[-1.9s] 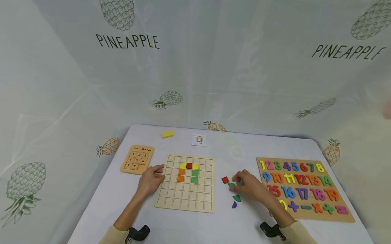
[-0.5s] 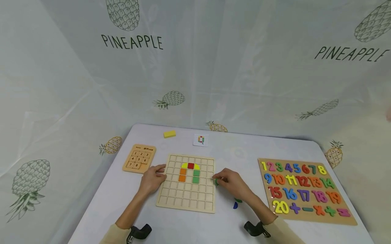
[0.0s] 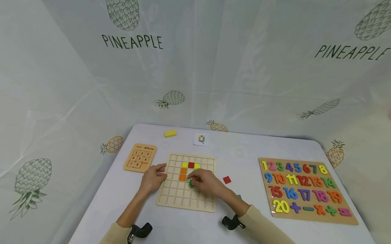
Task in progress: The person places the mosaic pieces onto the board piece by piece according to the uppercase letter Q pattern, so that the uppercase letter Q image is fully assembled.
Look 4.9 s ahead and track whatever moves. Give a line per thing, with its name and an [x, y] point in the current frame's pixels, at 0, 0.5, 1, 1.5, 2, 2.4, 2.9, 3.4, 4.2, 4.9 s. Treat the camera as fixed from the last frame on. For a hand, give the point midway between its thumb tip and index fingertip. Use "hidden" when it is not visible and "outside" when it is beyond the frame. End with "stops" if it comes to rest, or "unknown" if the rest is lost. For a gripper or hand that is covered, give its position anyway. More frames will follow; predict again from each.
green quarter-circle tile: [191, 184] [181, 185] stops
red square tile: [227, 180] [227, 180] [227, 180] [227, 180] [227, 180] [227, 180] [226, 180] [227, 179] [202, 181] [187, 186]
right hand: [191, 183] [180, 184] [179, 188] [180, 188] [182, 186] [198, 179] [226, 178] [229, 182] [202, 183] [188, 188]

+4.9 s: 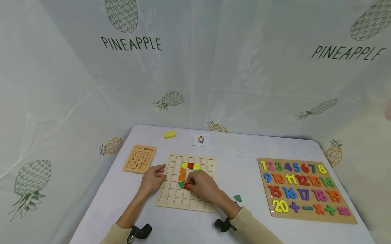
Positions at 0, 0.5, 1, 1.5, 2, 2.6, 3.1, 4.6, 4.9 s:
green quarter-circle tile: [238, 198] [238, 198] [238, 198] [238, 198] [237, 198] [236, 197] [234, 196] [196, 187] [196, 187]
right hand: [187, 188] [188, 188] [189, 186] [224, 188] [242, 204] [239, 201] [236, 199] [196, 188] [195, 188]

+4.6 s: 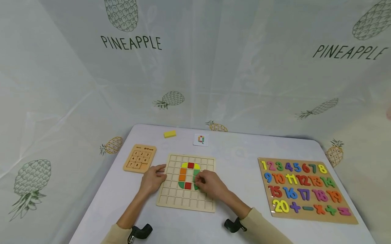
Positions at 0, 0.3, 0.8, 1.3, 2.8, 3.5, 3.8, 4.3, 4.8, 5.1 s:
blue semicircle tile: [235, 205] [235, 205] [235, 205] [235, 205] [230, 201] [224, 195] [209, 194] [193, 194] stops
right hand: [196, 187] [196, 187] [195, 190] [199, 189] [233, 206] [226, 198] [211, 197] [195, 197] [194, 200] [193, 200]

